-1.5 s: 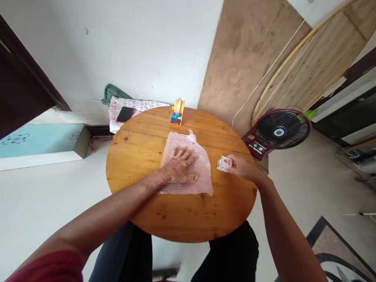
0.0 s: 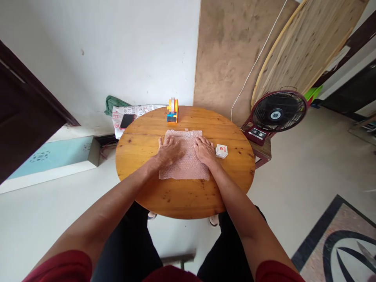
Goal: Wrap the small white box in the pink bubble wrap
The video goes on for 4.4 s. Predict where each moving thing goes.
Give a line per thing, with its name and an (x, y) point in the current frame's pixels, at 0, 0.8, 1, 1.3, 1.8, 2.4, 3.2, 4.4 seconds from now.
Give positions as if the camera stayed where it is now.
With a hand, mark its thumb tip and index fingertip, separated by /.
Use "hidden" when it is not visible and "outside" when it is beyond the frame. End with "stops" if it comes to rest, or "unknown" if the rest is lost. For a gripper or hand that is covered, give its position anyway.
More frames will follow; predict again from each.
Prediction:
small white box: (222, 151) (222, 151) (222, 151) (222, 151) (222, 151) (222, 151) (222, 151) (187, 154)
left hand: (185, 151)/(182, 141) (184, 179)/(184, 166) (183, 181)/(182, 167) (178, 175)/(177, 165) (198, 182)/(195, 167) (199, 183)/(195, 167) stops
right hand: (195, 145)/(195, 139) (196, 144)/(196, 140) (196, 144)/(196, 140) (196, 144)/(196, 140) (197, 144)/(196, 140) (198, 145)/(198, 141) (199, 149)/(199, 148) (187, 160)/(187, 153)

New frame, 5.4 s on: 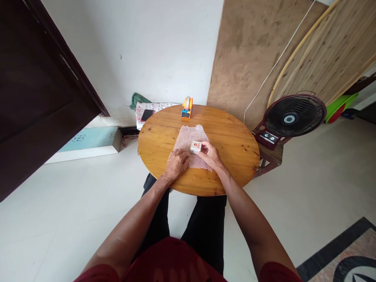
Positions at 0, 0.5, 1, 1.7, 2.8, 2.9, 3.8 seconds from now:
left hand: (187, 159)/(190, 158) (188, 161)/(189, 156) (188, 162)/(189, 156) (188, 158)/(191, 158) (191, 151)/(192, 151) (193, 148)/(194, 145) (197, 146)/(193, 148)
right hand: (198, 152)/(199, 145) (199, 153)/(199, 144) (199, 153)/(200, 145) (201, 149)/(203, 141) (204, 153)/(203, 142) (203, 154)/(203, 146) (205, 147)/(204, 148)

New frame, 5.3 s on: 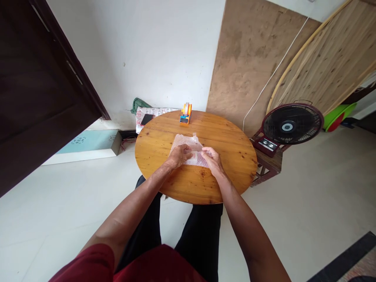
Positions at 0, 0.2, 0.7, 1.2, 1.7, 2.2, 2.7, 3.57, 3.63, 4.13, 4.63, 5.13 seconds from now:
left hand: (193, 155)/(191, 153) (192, 155)/(190, 153) (192, 155)/(191, 153) (192, 155)/(191, 153) (178, 154)/(178, 154) (182, 155)/(172, 153) (182, 156)/(178, 158) (188, 156)/(186, 156) (189, 156)/(186, 156) (190, 152)/(189, 152) (192, 158)/(193, 159) (192, 158)/(191, 160)
right hand: (202, 152)/(201, 150) (202, 152)/(201, 151) (201, 153)/(201, 151) (195, 158)/(192, 157) (196, 158)/(193, 158) (196, 159)/(193, 158) (195, 158)/(193, 157) (195, 158)/(193, 157) (195, 158)/(193, 158) (195, 158)/(193, 158) (196, 158)/(193, 158) (204, 153)/(202, 149)

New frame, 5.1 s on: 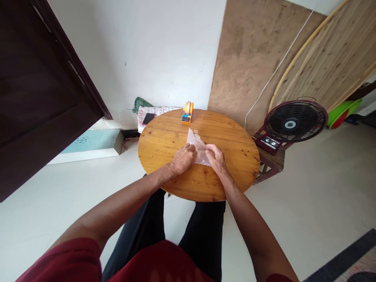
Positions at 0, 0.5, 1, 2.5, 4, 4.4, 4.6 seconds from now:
right hand: (206, 151)/(205, 147) (204, 153)/(204, 152) (203, 152)/(206, 157) (197, 148)/(201, 137) (195, 154)/(192, 140) (199, 149)/(197, 140) (208, 146)/(206, 144)

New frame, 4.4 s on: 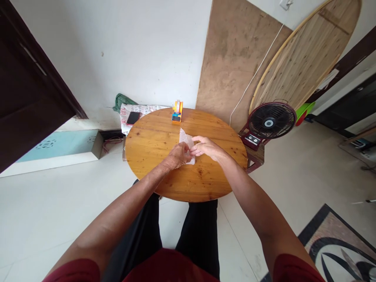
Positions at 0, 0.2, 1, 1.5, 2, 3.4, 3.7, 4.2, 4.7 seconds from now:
right hand: (194, 149)/(191, 140) (202, 146)/(199, 143) (194, 145)/(190, 147) (197, 141)/(190, 141) (192, 145)/(186, 135) (187, 141)/(189, 142) stops

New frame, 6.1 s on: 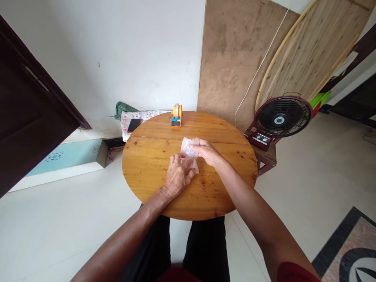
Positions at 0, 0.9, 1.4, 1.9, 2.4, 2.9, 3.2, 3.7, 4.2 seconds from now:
pink bubble wrap sheet: (190, 154) (189, 159) (186, 163) (187, 165) (187, 166) (186, 167) (187, 168) (189, 164) (189, 158)
left hand: (191, 169)/(193, 161) (190, 170)/(191, 162) (190, 168)/(182, 151) (186, 167)/(186, 165) (179, 173)/(183, 168) (176, 173)/(181, 170) (179, 173)/(186, 167) (187, 169)/(183, 167) (190, 152)/(187, 154)
right hand: (188, 147)/(189, 145) (189, 155)/(192, 156) (189, 164)/(188, 164) (192, 169)/(187, 169) (193, 179)/(185, 170) (197, 179)/(186, 170) (196, 179)/(186, 170) (198, 175)/(188, 165) (190, 162)/(190, 154)

